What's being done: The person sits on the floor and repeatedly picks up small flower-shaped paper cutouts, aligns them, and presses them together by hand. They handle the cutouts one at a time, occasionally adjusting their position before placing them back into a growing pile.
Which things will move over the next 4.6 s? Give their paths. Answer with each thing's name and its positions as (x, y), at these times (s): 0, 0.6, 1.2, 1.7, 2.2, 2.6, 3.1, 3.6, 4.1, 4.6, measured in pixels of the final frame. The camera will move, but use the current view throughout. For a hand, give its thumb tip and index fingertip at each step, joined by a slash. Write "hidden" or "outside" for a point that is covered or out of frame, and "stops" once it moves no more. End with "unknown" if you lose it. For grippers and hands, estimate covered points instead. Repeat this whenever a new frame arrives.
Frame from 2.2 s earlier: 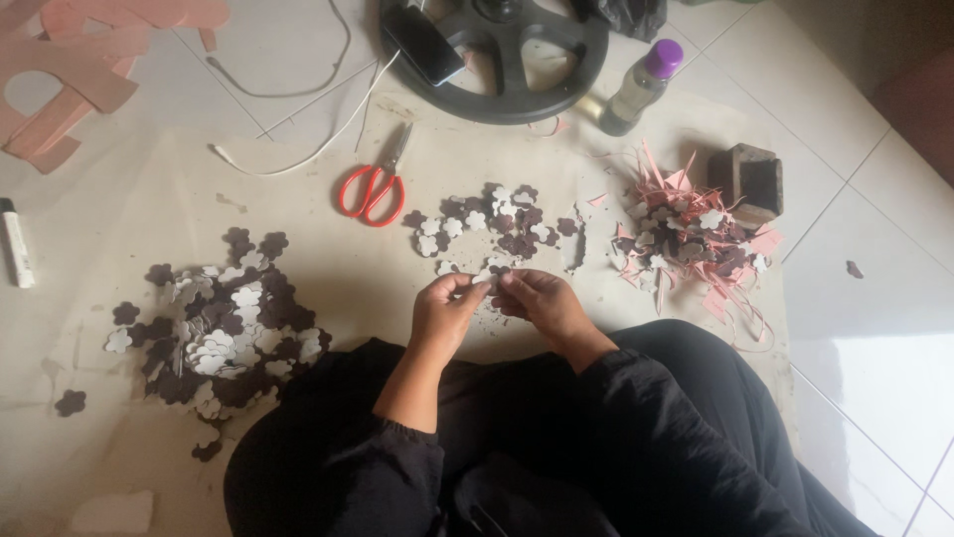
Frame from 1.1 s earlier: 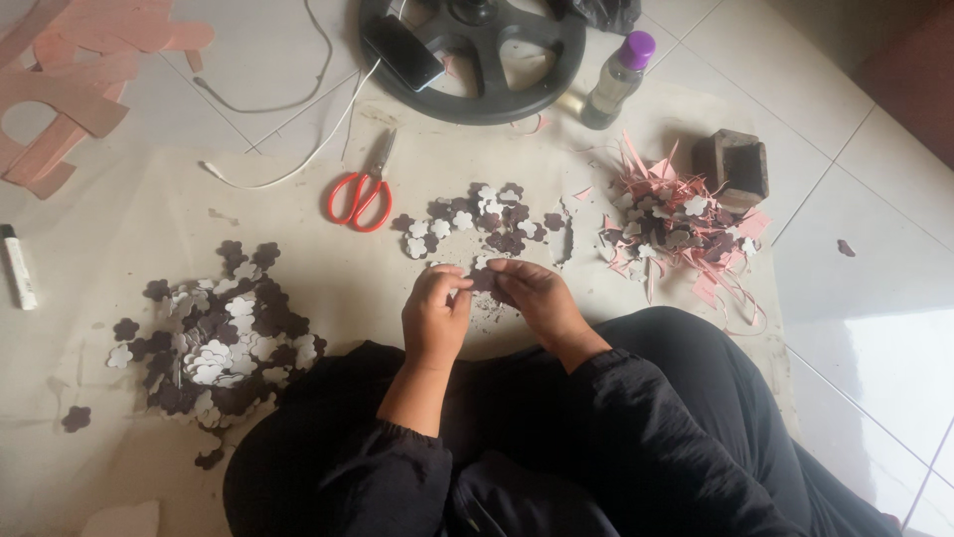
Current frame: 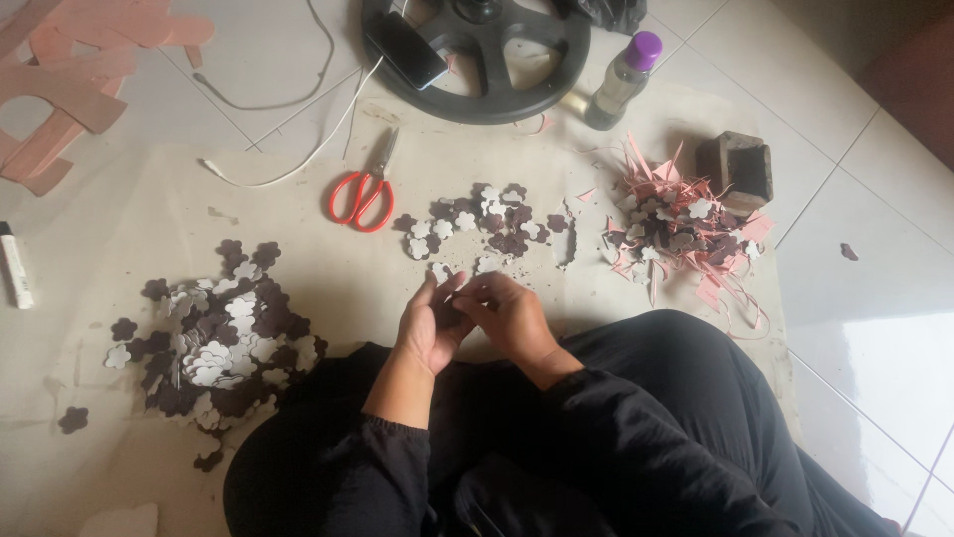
brown flower cutout: hidden hidden (484, 279) (478, 286) (477, 276) (445, 274) hidden hidden hidden hidden
brown flower cutout: hidden hidden hidden hidden hidden hidden (494, 293) (479, 286) (473, 284) (470, 285)
left hand: (436, 273)/(465, 277) (420, 273)/(427, 266) (477, 282)/(475, 279) (467, 274)/(475, 282) (472, 277)/(472, 276) (439, 270)/(443, 275) (434, 281)/(432, 283) (476, 290)/(477, 302) (466, 290)/(473, 291) (464, 289)/(468, 296)
right hand: (463, 305)/(469, 293) (486, 280)/(475, 273) (491, 284)/(491, 274) (488, 285)/(491, 280) (494, 277)/(497, 273) (506, 275)/(502, 266) (489, 290)/(494, 285) (498, 283)/(499, 278) (496, 283)/(492, 273) (490, 286)/(485, 280)

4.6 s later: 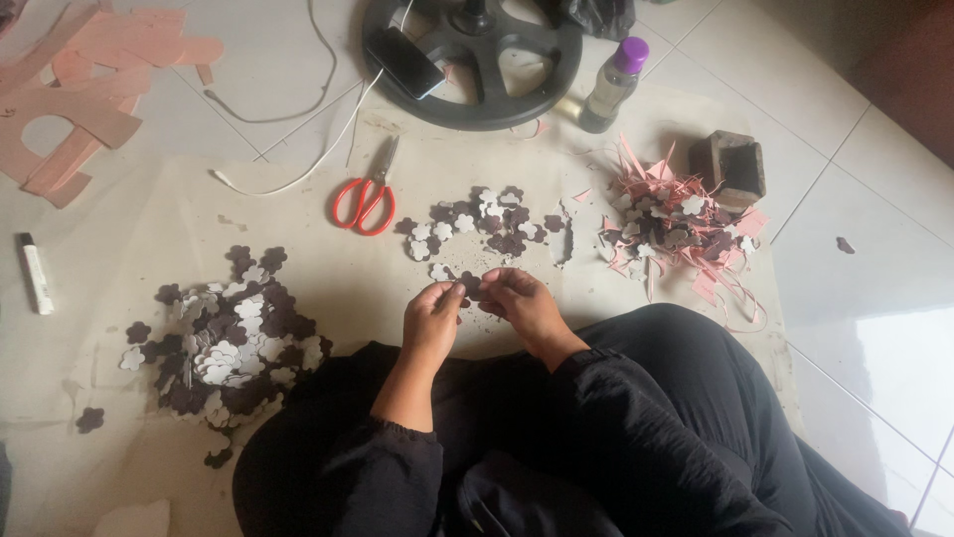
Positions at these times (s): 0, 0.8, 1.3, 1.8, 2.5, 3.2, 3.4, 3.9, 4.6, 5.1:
brown flower cutout: hidden hidden hidden hidden (503, 244) (492, 266) (487, 273) (479, 291) stops
left hand: (464, 288)/(468, 295) (458, 280)/(469, 297) (446, 275)/(474, 289) (424, 271)/(460, 275) (421, 265)/(439, 276) (485, 282)/(477, 278) (483, 280)/(482, 284) (477, 293)/(473, 298) (479, 293)/(467, 294) (459, 273)/(470, 292)
right hand: (489, 286)/(484, 280) (481, 286)/(479, 289) (482, 286)/(484, 288) (456, 311)/(472, 304) (512, 243)/(508, 235) (509, 265)/(504, 267) (506, 277)/(501, 279) (492, 276)/(486, 282) (488, 290)/(487, 277) (486, 290)/(490, 284)

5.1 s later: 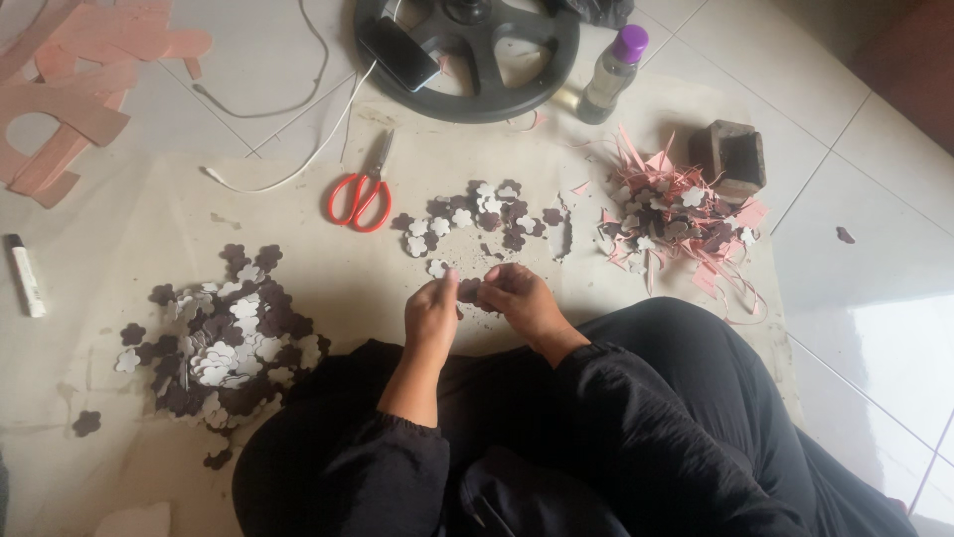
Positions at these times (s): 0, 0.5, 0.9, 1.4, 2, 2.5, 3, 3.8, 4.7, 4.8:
stack of flower cutouts: hidden hidden hidden hidden (445, 305) (438, 292) hidden hidden hidden (398, 293)
brown flower cutout: hidden hidden hidden hidden hidden (522, 245) (497, 253) (481, 292) hidden hidden
left hand: (456, 271)/(467, 289) (474, 289)/(477, 295) (471, 289)/(474, 293) (473, 290)/(477, 294) (426, 268)/(458, 275) (418, 254)/(436, 272) (474, 269)/(470, 266) (479, 285)/(486, 291) (402, 266)/(422, 266) (363, 271)/(392, 270)
right hand: (484, 287)/(488, 281) (503, 262)/(489, 280) (494, 270)/(483, 283) (488, 283)/(482, 280) (474, 290)/(468, 286) (514, 245)/(527, 236) (502, 256)/(501, 255) (489, 284)/(492, 282) (459, 266)/(454, 258) (427, 262)/(419, 250)

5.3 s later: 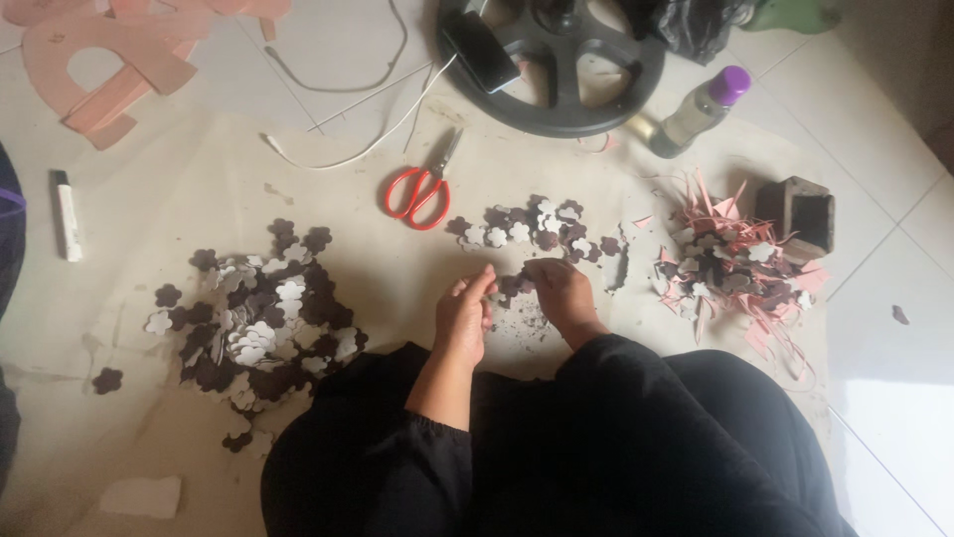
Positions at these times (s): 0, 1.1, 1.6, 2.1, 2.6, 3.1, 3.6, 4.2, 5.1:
stack of flower cutouts: hidden (499, 324) (457, 289) (496, 286) hidden hidden hidden hidden hidden
white and brown flower cutout: (496, 245) (496, 245) (496, 245) (496, 245) (496, 245) (496, 245) (522, 243) (566, 308) (589, 309)
left hand: (492, 270)/(491, 277) (483, 280)/(521, 290) (445, 253)/(456, 257) (531, 281)/(518, 270) (513, 287)/(518, 294) (459, 259)/(468, 258) (491, 260)/(488, 255) (526, 300)/(521, 288) (521, 291)/(524, 282)
right hand: (531, 265)/(526, 269) (521, 312)/(526, 303) (511, 250)/(510, 223) (549, 273)/(548, 260) (535, 290)/(530, 290) (511, 263)/(509, 253) (526, 261)/(523, 252) (556, 293)/(544, 287) (549, 293)/(541, 295)

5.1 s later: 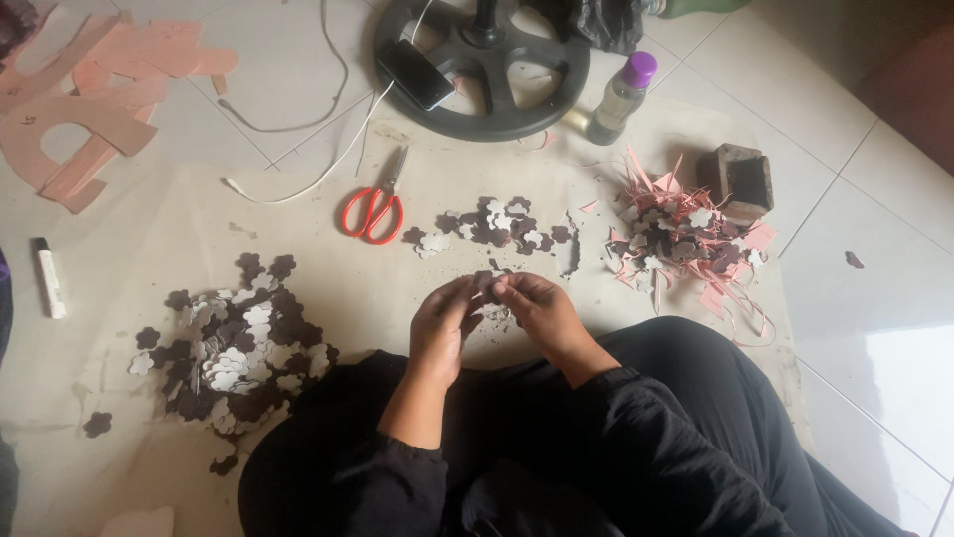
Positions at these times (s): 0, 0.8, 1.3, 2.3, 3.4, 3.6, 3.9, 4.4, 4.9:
stack of flower cutouts: hidden hidden hidden (467, 326) hidden hidden hidden (391, 313) hidden
white and brown flower cutout: (486, 285) (482, 284) (490, 292) (474, 304) hidden hidden hidden hidden hidden
brown flower cutout: hidden hidden hidden hidden (474, 281) (479, 284) (516, 278) (771, 260) (771, 260)
left hand: (470, 288)/(474, 280) (487, 301)/(483, 294) (482, 299)/(484, 298) (458, 285)/(474, 280) (470, 277)/(469, 277) (470, 285)/(474, 286) (443, 283)/(443, 286) (381, 265)/(384, 272) (457, 287)/(451, 282)
right hand: (497, 287)/(492, 291) (501, 285)/(497, 281) (509, 277)/(499, 272) (475, 303)/(474, 291) (476, 294)/(474, 284) (486, 290)/(484, 281) (528, 283)/(529, 281) (509, 288)/(495, 279) (487, 286)/(488, 285)

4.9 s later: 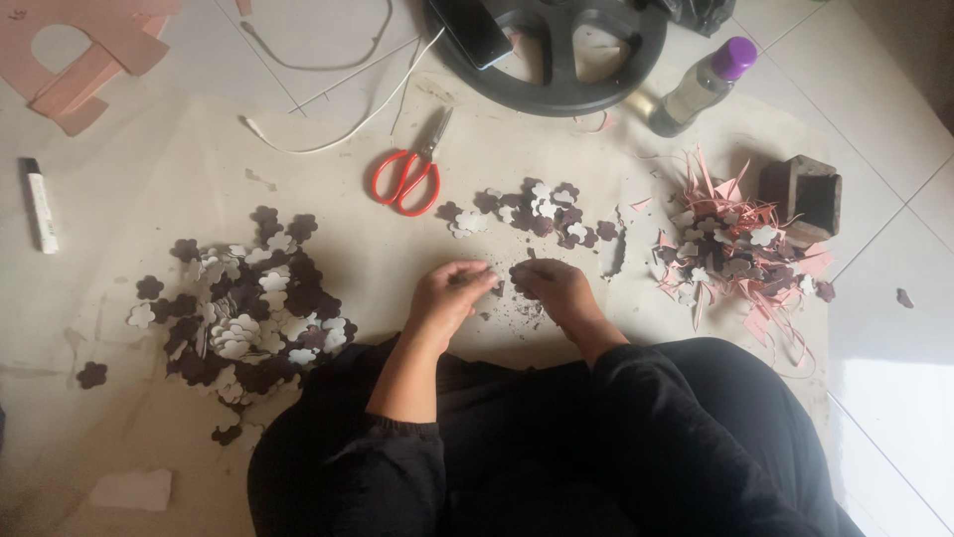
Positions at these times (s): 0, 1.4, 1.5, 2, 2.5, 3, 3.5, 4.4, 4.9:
stack of flower cutouts: hidden (451, 294) (447, 290) hidden hidden hidden (488, 309) (472, 307) hidden
brown and white flower cutout: hidden (494, 279) (493, 277) (510, 265) (517, 286) (513, 295) (502, 294) (537, 278) (515, 293)
left hand: (493, 276)/(485, 268) (457, 252)/(471, 241) (452, 256)/(457, 240) (500, 272)/(489, 269) (508, 284)/(506, 295) (521, 302)/(511, 308) (482, 271)/(494, 306) (454, 255)/(499, 286) (490, 275)/(501, 265)
right hand: (519, 275)/(518, 273) (503, 263)/(498, 259) (487, 281)/(485, 272) (523, 262)/(513, 262) (516, 286)/(509, 288) (526, 286)/(523, 290) (521, 290)/(513, 295) (549, 276)/(539, 270) (514, 298)/(508, 279)

